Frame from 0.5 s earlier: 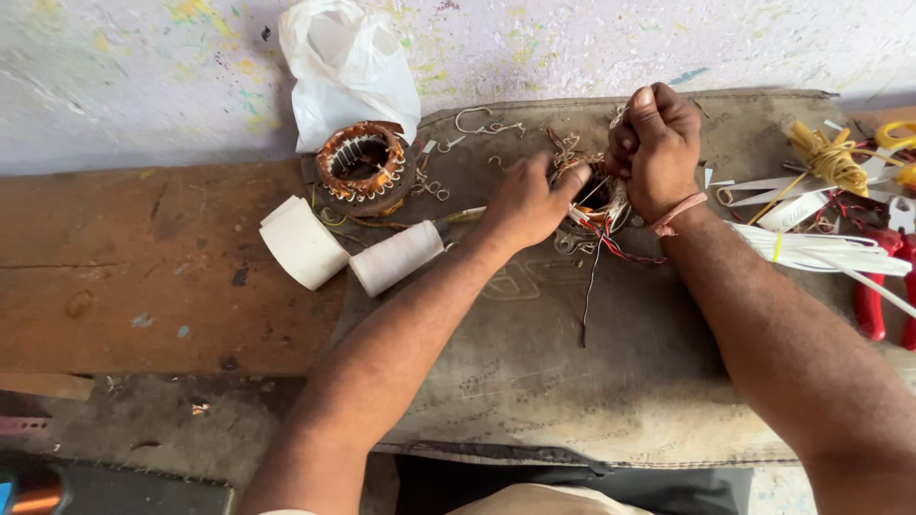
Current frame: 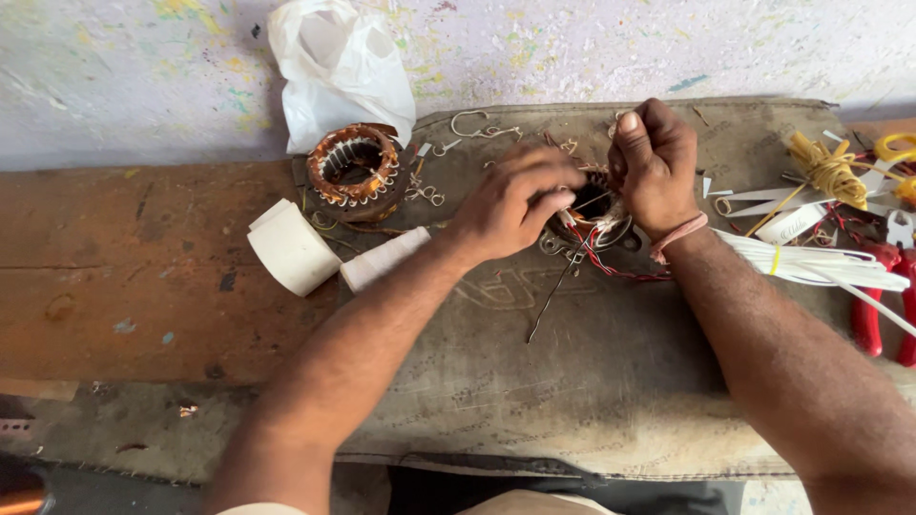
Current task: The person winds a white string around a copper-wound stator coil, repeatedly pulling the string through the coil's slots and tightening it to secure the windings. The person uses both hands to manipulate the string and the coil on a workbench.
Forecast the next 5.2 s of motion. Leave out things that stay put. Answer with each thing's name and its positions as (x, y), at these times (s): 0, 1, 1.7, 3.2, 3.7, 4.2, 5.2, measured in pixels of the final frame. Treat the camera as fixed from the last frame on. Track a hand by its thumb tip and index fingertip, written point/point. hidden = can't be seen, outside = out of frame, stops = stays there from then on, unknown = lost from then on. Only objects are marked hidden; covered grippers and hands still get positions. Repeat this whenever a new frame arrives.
white binding string: (590, 202) (635, 219) (632, 226) (561, 243) (630, 269) (622, 283) (553, 231)
left hand: (573, 198)/(572, 179) (572, 214)/(566, 205) (561, 230)/(575, 210) (538, 286)/(570, 276) (541, 276)/(551, 272) (537, 260)/(556, 256) (546, 254)/(552, 251)
right hand: (625, 117)/(626, 146) (531, 252)/(538, 256) (517, 284)/(536, 282) (546, 322)/(550, 311) unknown

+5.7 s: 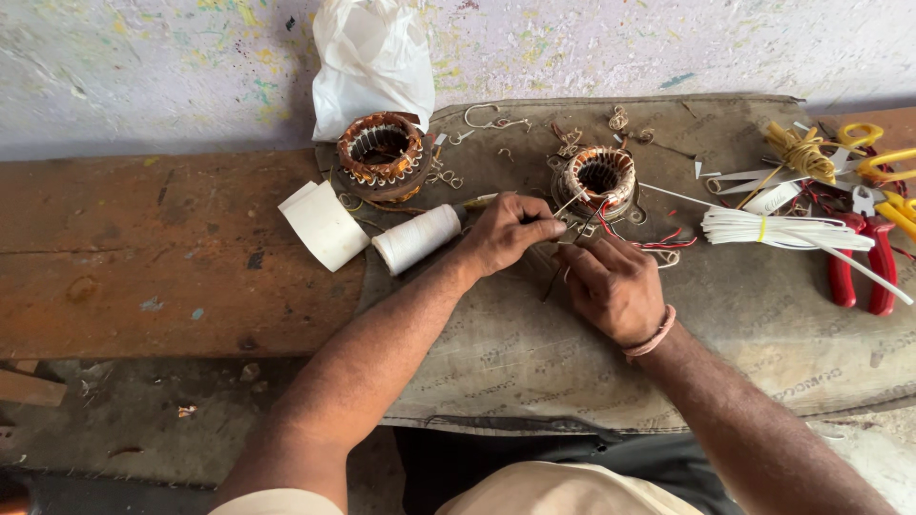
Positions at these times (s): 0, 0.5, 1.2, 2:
white binding string: (568, 207) (584, 248) (595, 252) (586, 250)
left hand: (562, 229)/(554, 239) (558, 221)/(550, 230) (552, 220)/(545, 219) (554, 221)/(545, 219)
right hand: (573, 273)/(565, 254) (596, 271)/(606, 278) (606, 237)/(612, 238) (591, 226)/(601, 218)

